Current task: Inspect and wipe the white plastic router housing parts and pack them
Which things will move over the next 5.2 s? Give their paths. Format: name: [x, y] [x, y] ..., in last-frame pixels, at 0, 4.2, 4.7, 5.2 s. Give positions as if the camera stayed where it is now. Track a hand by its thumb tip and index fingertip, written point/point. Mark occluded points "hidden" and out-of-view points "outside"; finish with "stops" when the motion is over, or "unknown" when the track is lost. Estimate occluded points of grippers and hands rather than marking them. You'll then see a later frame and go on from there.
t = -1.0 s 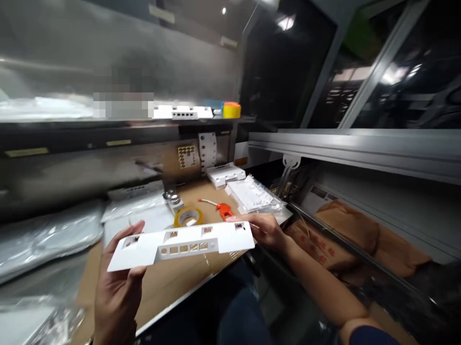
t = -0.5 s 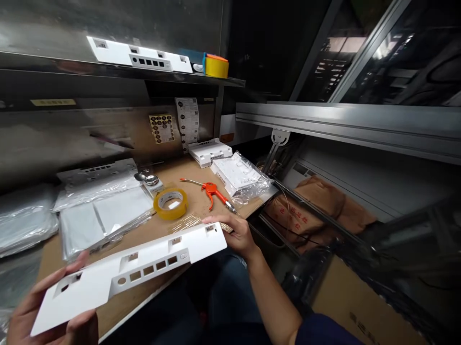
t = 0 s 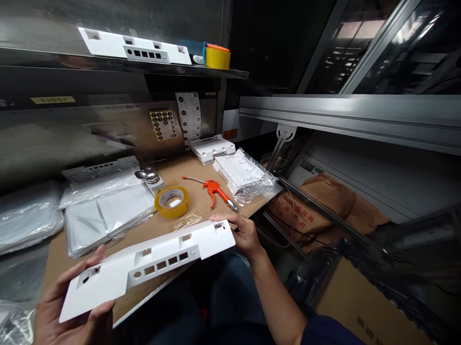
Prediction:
white plastic router housing: [150, 265] hidden hidden [97, 290]
small white wipe: [175, 202] [162, 220] [176, 221] [151, 252]
right hand: [221, 227]/[214, 219] [156, 222]/[158, 223] [164, 224]/[169, 226] [148, 250]/[149, 252]

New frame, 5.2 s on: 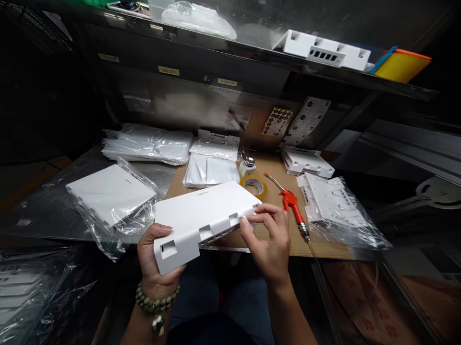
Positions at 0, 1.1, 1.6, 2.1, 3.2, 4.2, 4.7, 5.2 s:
white plastic router housing: [205, 218] [208, 214] [205, 215] [208, 230] [239, 222] [213, 205] [213, 205] [198, 214]
small white wipe: [243, 220] [181, 255] [207, 256] [271, 211] [299, 220] [205, 251] [206, 248] [257, 217]
left hand: [172, 228]/[173, 204] [190, 219]/[200, 211] [175, 216]/[187, 207] [132, 244]/[163, 219] [163, 221]/[198, 207] [188, 193]/[208, 183] [180, 196]/[202, 183] [156, 206]/[176, 192]
right hand: [248, 218]/[249, 220] [191, 256]/[188, 255] [218, 250]/[218, 248] [274, 210]/[266, 211] [307, 218]/[285, 227] [210, 255]/[206, 250] [217, 248]/[213, 244] [261, 222]/[258, 218]

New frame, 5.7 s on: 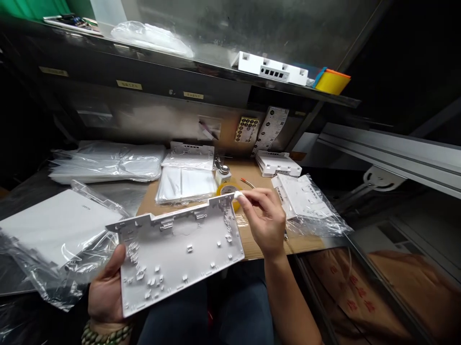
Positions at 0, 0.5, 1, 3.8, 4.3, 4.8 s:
white plastic router housing: [180, 253] [193, 243] [200, 255] hidden [200, 267] [278, 231]
small white wipe: [237, 196] [245, 194] [188, 211] [232, 194] stops
orange air blow gun: [264, 204] [264, 204] [264, 204] [276, 205] [267, 198] [267, 198]
left hand: [127, 245]/[148, 222] [155, 237]/[177, 212] [185, 232]/[189, 210] unknown
right hand: [244, 198]/[241, 194] [244, 197]/[243, 194] [190, 218]/[182, 213] [273, 203]/[268, 206] [261, 248]/[236, 244] [318, 244]/[298, 234]

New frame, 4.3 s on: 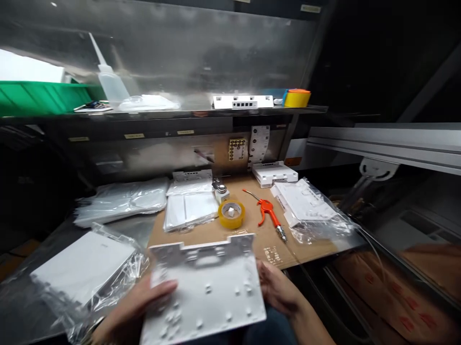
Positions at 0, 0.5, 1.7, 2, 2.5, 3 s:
white plastic router housing: [205, 287] [280, 240] [245, 232] [218, 218] [222, 216] [222, 229]
left hand: [187, 272]/[190, 274] [196, 215]/[197, 210] [193, 205]/[192, 203] [196, 204]/[194, 202] [195, 191]/[196, 184] [197, 190]/[208, 179]
right hand: [258, 259]/[239, 259] [319, 247]/[301, 240] [265, 236]/[263, 228] [229, 226]/[228, 221] [231, 230]/[231, 226] [228, 250]/[230, 243]

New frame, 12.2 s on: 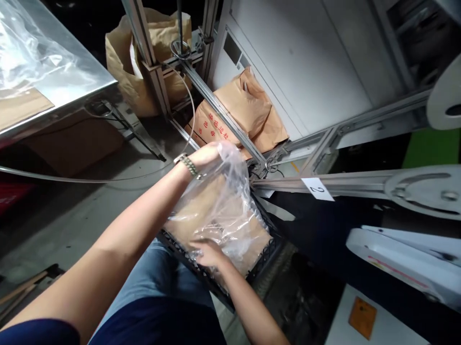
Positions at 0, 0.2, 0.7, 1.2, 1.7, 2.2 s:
large clear plastic crate liner: [220, 206] [211, 210] [213, 228] [217, 226] [215, 225] [223, 229]
left hand: [234, 146]/[232, 153] [211, 135]/[206, 147] [241, 222]/[240, 216] [239, 221]/[237, 219] [246, 228]/[245, 220] [248, 226]/[241, 224]
right hand: [198, 261]/[188, 248] [218, 241]/[215, 236] [196, 252]/[200, 238] [241, 216]/[242, 224] [249, 212]/[250, 209] [238, 236]/[241, 237]

